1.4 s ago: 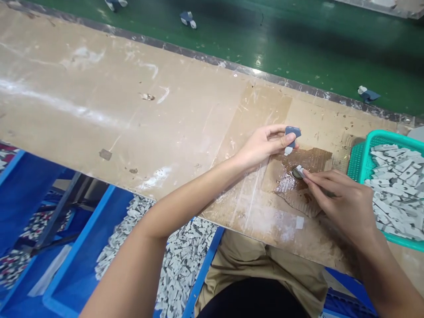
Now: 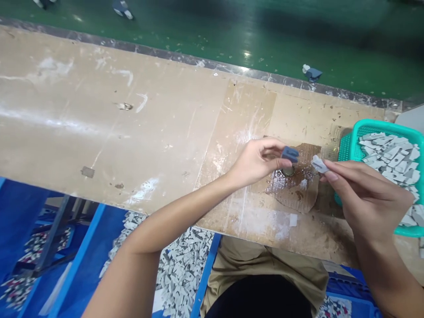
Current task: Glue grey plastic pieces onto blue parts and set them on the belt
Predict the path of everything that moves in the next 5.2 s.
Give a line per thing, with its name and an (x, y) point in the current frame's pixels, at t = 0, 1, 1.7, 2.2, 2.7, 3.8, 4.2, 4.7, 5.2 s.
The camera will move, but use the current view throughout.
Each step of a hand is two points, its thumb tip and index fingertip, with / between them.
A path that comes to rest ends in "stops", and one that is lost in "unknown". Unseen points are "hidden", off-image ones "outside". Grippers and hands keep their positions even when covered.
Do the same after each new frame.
blue plastic part: (290, 155) (288, 173) (259, 147) (202, 47) (180, 32) stops
blue plastic part: (313, 73) (313, 73) (313, 73) (313, 73) (308, 33) (303, 133) (274, 129) (281, 131) (282, 134)
grey plastic piece: (319, 164) (289, 169) (259, 136) (200, 35) (183, 28) stops
grey plastic piece: hidden hidden hidden hidden hidden (306, 175) (297, 171) (290, 170) (296, 165)
left hand: (300, 166)/(294, 157) (303, 180)/(303, 169) (277, 147)/(273, 137) (211, 30)/(214, 26) (234, 56)/(239, 62) (286, 139)/(271, 129) (285, 137)/(277, 126) (287, 138)/(283, 133) (291, 143)/(283, 137)
right hand: (325, 174)/(330, 162) (312, 182)/(298, 174) (410, 163)/(396, 151) (341, 180)/(331, 173) (355, 174)/(338, 173) (306, 180)/(297, 174) (306, 175)/(294, 166) (298, 178)/(290, 175) (304, 176)/(293, 170)

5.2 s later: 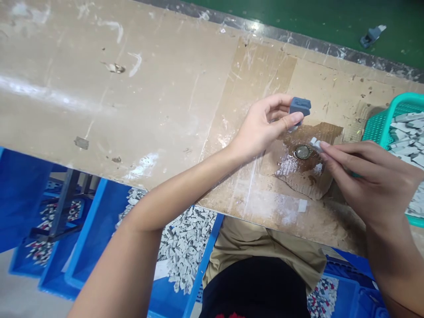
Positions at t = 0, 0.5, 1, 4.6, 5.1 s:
blue plastic part: (372, 36) (372, 36) (372, 36) (291, 83) (306, 65)
grey plastic piece: (316, 144) (311, 147) (335, 146) hidden hidden
grey plastic piece: hidden hidden hidden (404, 166) (379, 160)
left hand: (316, 114)/(304, 109) (315, 122)/(303, 118) (313, 154)/(318, 142) (314, 94)/(305, 82) (314, 78)/(303, 70)
right hand: (323, 157)/(312, 150) (327, 156)/(314, 145) (350, 158)/(375, 139) (412, 162)/(419, 141) (392, 158)/(374, 145)

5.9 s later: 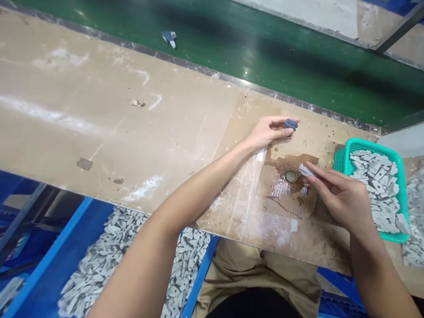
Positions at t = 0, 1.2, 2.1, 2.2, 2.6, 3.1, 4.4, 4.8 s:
blue plastic part: (291, 125) (300, 122) (286, 143) (290, 156) (299, 176) (300, 176) (249, 123) (247, 84)
grey plastic piece: (305, 170) (303, 174) (308, 171) (322, 169) (306, 173) (302, 173) (252, 117) (253, 81)
left hand: (297, 133)/(299, 123) (296, 131)/(300, 123) (304, 148)/(304, 143) (311, 160)/(311, 153) (322, 185)/(326, 174) (324, 186)/(334, 175) (289, 115)/(276, 110) (276, 74)/(272, 68)
right hand: (311, 178)/(305, 166) (304, 183)/(295, 172) (329, 179)/(334, 166) (342, 178)/(361, 163) (343, 176)/(340, 167) (337, 180)/(337, 169) (336, 183)/(321, 181) (339, 190)/(335, 185)

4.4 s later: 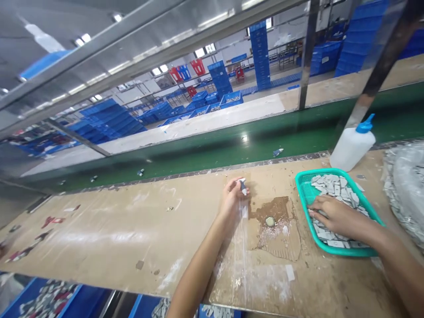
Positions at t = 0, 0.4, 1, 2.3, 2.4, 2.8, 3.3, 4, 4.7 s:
blue plastic part: (242, 185) (236, 159) (215, 158) stops
blue plastic part: (278, 152) (278, 152) (278, 154) (236, 214) (231, 213) (233, 213) (242, 213) (237, 211) (255, 220)
grey plastic piece: (243, 180) (238, 155) (218, 156) stops
grey plastic piece: hidden hidden (320, 196) (271, 214) (270, 214) (265, 220) (265, 221) (265, 214) (265, 215)
left hand: (246, 181)/(242, 178) (242, 153)/(239, 151) (267, 156)/(268, 152) (261, 215)/(260, 206) (258, 213)/(258, 202) (256, 209)/(255, 197) (262, 209)/(259, 198) (256, 203)/(257, 200) (272, 227)/(267, 214)
right hand: (311, 211)/(307, 213) (314, 217)/(311, 213) (316, 202)/(316, 199) (275, 216)/(274, 212) (274, 217)/(272, 212) (273, 222)/(270, 221) (273, 222)/(270, 220) (273, 218)/(268, 217) (278, 215)/(262, 210)

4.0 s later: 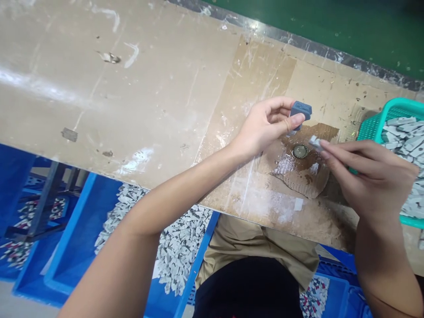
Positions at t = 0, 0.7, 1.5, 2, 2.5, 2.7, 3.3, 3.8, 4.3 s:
blue plastic part: (301, 111) (319, 147) (322, 150) (319, 149) (353, 140) (321, 121) (275, 93) (292, 4) outside
grey plastic piece: (315, 142) (341, 145) (327, 146) (319, 146) (342, 140) (310, 103) (274, 77) outside outside
left hand: (311, 117)/(304, 114) (319, 164)/(320, 143) (325, 165)/(324, 147) (311, 154)/(327, 143) (326, 149)/(346, 111) (310, 121)/(306, 104) (264, 90)/(272, 77) (276, 10)/outside (269, 21)/outside
right hand: (323, 152)/(316, 148) (347, 153)/(362, 136) (333, 161)/(346, 144) (328, 166)/(322, 154) (354, 163)/(369, 148) outside (363, 161)/(352, 146) (364, 154)/(352, 157) (368, 146)/(359, 133)

